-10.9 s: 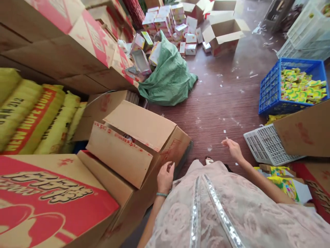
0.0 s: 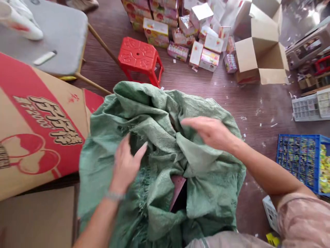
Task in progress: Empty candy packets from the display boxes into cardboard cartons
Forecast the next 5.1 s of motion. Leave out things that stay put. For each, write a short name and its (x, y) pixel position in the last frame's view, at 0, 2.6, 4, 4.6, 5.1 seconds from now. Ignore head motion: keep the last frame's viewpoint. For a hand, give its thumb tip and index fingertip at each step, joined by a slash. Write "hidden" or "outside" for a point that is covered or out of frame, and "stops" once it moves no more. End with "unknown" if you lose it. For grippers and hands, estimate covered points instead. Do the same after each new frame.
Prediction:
green woven sack: (162, 165) (164, 133) (169, 146) (176, 156) (177, 145)
left hand: (147, 149)/(135, 135) (183, 142)/(179, 133) (150, 156)/(142, 145) (163, 164)/(152, 153) (161, 150)/(155, 143)
right hand: (197, 124)/(188, 119) (196, 155)/(195, 151) (161, 228)/(164, 206) (154, 124)/(151, 120) unknown

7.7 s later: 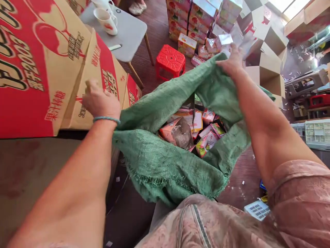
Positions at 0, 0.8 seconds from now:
green woven sack: (186, 134) (187, 155)
right hand: (222, 65)/(229, 51) (253, 168)/(254, 166)

